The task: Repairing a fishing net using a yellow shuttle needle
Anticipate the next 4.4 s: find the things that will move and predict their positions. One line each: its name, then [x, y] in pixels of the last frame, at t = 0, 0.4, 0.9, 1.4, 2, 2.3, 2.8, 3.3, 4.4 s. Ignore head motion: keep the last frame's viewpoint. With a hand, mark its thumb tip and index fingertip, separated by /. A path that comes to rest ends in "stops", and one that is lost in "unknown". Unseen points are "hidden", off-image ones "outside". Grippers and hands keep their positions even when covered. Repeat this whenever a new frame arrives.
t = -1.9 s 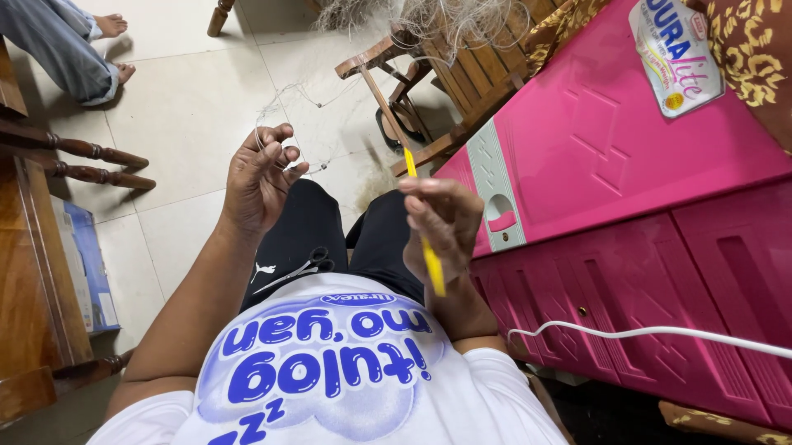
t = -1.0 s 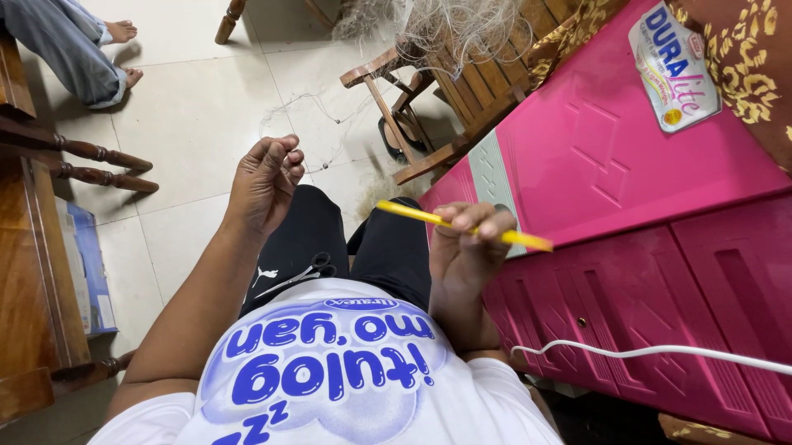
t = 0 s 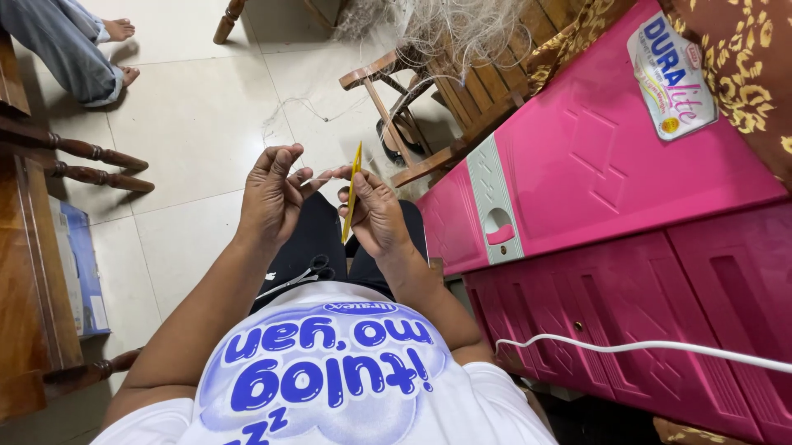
yellow shuttle needle: [351, 194] [349, 193] [348, 177] [324, 190] [331, 184] [336, 178] [341, 173] [345, 166] [361, 158]
clear nylon fishing net: [282, 120] [279, 117] [277, 119] [287, 123] [301, 128] [316, 136] [322, 137] [310, 127] [287, 122]
left hand: [284, 148]/[290, 153] [274, 147]/[284, 151] [272, 144]/[280, 153] [278, 148]/[290, 159] [286, 153]/[294, 170] [301, 162]/[309, 172] [310, 165]/[316, 180] [298, 164]/[307, 177] [309, 160]/[291, 167]
right hand: [357, 173]/[342, 171] [348, 175]/[335, 171] [350, 184]/[345, 174] [326, 199]/[326, 190] [331, 189]/[334, 178] [339, 186]/[345, 168] [338, 166]/[345, 156] [357, 157]/[354, 155] [357, 193]/[342, 185]

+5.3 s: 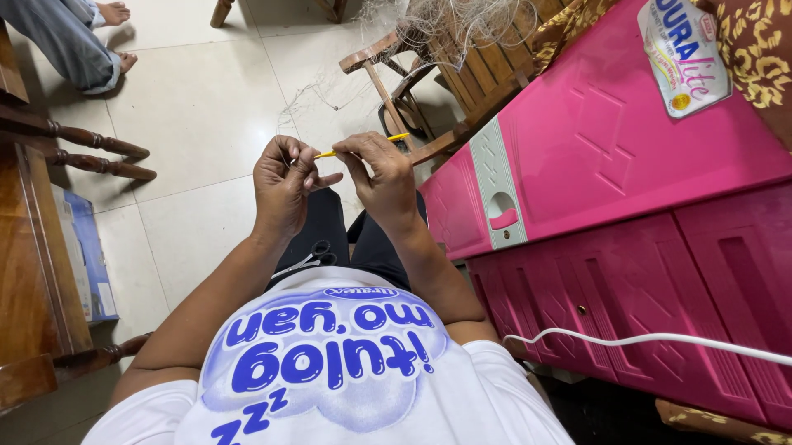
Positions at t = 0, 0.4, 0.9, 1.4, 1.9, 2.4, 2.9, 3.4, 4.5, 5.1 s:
yellow shuttle needle: [361, 146] [341, 150] [421, 185] [380, 196] [371, 215] [370, 215] [389, 202] hidden [399, 167] [360, 166]
left hand: [310, 148]/[298, 157] [319, 150]/[301, 164] [304, 143]/[284, 157] [304, 145]/[285, 156] [301, 143]/[282, 154] [299, 144]/[279, 156] [331, 164]/[294, 159] [317, 151]/[300, 159] [327, 154]/[301, 161] [325, 153]/[303, 158]
right hand: [339, 149]/[331, 148] [328, 166]/[321, 166] [417, 189]/[416, 179] [354, 195]/[349, 190] [340, 216]/[332, 214] [342, 213]/[337, 214] [351, 199]/[348, 197] [384, 161]/[360, 151] [412, 154]/[365, 132] [357, 155]/[365, 145]

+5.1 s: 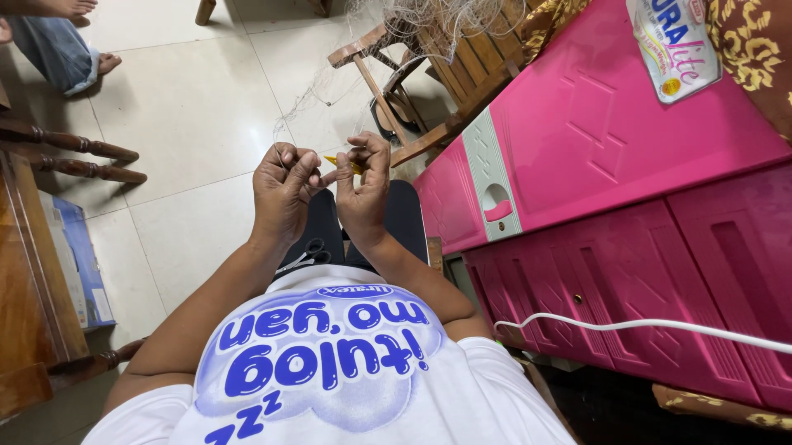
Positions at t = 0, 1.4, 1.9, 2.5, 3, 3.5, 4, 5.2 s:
yellow shuttle needle: [348, 164] [354, 199] [336, 226] [372, 162] [331, 170] [316, 173] [416, 172] [355, 181]
clear nylon fishing net: [290, 117] [270, 102] [270, 106] [278, 107] [289, 114] [287, 112] [275, 105] [288, 108]
left hand: [312, 152]/[290, 158] [291, 134]/[267, 143] [294, 142]/[269, 151] [303, 159]/[283, 152] [305, 165]/[291, 156] [308, 158]/[289, 158] [295, 152]/[281, 153] [310, 148]/[301, 154]
right hand: [345, 153]/[353, 143] [321, 200]/[323, 180] [311, 220]/[298, 220] [348, 158]/[334, 152] [330, 163]/[330, 163] [307, 179]/[303, 176] [412, 176]/[413, 164] [358, 180]/[328, 160]

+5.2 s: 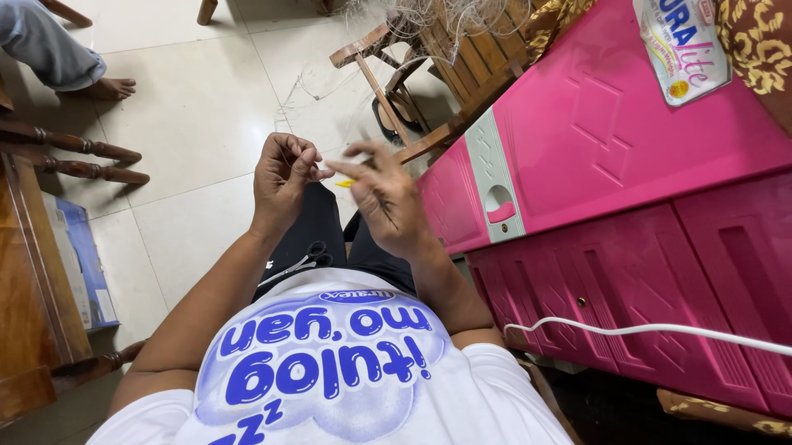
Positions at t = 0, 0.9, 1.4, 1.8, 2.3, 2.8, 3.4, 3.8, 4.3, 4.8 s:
yellow shuttle needle: [355, 184] [361, 158] [338, 221] [383, 182] [380, 198] [347, 197] [325, 225] [322, 223] [317, 219] [308, 223]
left hand: [311, 149]/[302, 155] [314, 156]/[305, 159] [311, 151]/[300, 156] [289, 144]/[281, 148] [287, 141]/[280, 146] [287, 142]/[280, 148] [317, 172]/[291, 156] [297, 151]/[278, 145] [299, 158]/[275, 139] [289, 161]/[265, 138]
right hand: [358, 183]/[329, 162] [341, 159]/[338, 145] [341, 236]/[337, 237] [357, 184]/[362, 158] [349, 200]/[346, 195] [352, 200]/[328, 193] [316, 203]/[300, 198] [309, 203]/[306, 192] [324, 196]/[319, 180] [314, 252]/[308, 249]

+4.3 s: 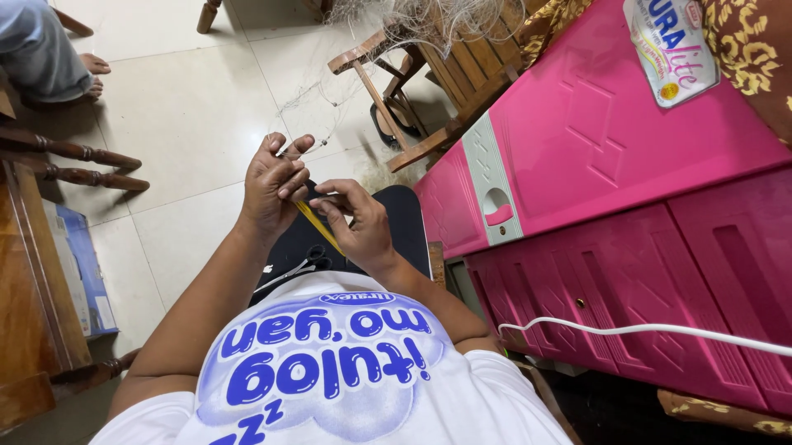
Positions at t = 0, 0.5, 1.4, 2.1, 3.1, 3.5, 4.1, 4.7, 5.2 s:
black-handled scissors: [304, 265] [305, 266] [371, 201] [342, 194] [332, 189] [333, 193] [405, 143] [414, 148] [412, 140]
clear nylon fishing net: [293, 111] [296, 109] [287, 107] [301, 115] [302, 115] [302, 115] [321, 120] [283, 99] [268, 111]
left hand: [299, 165]/[276, 146] [289, 167]/[266, 146] [275, 170]/[261, 143] [291, 177]/[279, 150] [295, 177]/[283, 152] [294, 178]/[282, 151] [299, 145]/[310, 159] [288, 125]/[289, 117] [271, 131]/[281, 136]
right hand: [324, 202]/[319, 186] [314, 257]/[308, 254] [378, 225]/[376, 221] [353, 215]/[355, 216] [342, 211]/[351, 214] [337, 217]/[352, 216] [380, 168]/[372, 174] [397, 169]/[386, 174] [392, 156]/[384, 163]

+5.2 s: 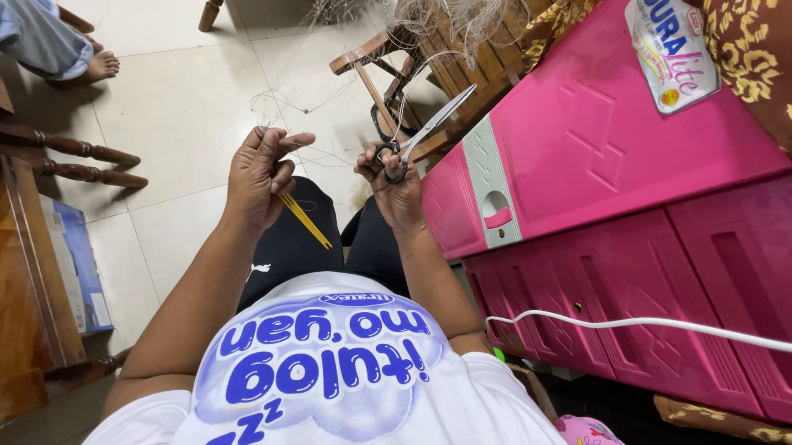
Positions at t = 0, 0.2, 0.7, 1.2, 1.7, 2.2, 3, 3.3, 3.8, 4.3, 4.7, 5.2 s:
yellow shuttle needle: [303, 218] [304, 221] [305, 228] [300, 232] [299, 230] [293, 234] [301, 233] [302, 234] [296, 230] [296, 226] [301, 226] [301, 230]
black-handled scissors: [415, 140] [409, 136] [394, 135] [387, 144] [368, 183] [343, 205] [342, 195] [342, 194] [355, 222] [309, 263] stops
left hand: [273, 128]/[284, 134] [274, 130]/[283, 141] [255, 125]/[264, 145] [249, 126]/[253, 151] [245, 125]/[249, 151] [238, 126]/[242, 150] [250, 126]/[254, 150] [251, 128]/[255, 152] [239, 125]/[245, 148] [244, 124]/[257, 142] stops
right hand: [393, 156]/[386, 163] [388, 154]/[380, 161] [371, 153]/[366, 158] [361, 169]/[359, 170] [362, 197]/[379, 197] [352, 234]/[352, 235] [344, 221]/[351, 224] [343, 222]/[353, 224] [352, 246]/[366, 234] [331, 262]/[329, 251] [322, 255]/[315, 248] [324, 250]/[318, 251]

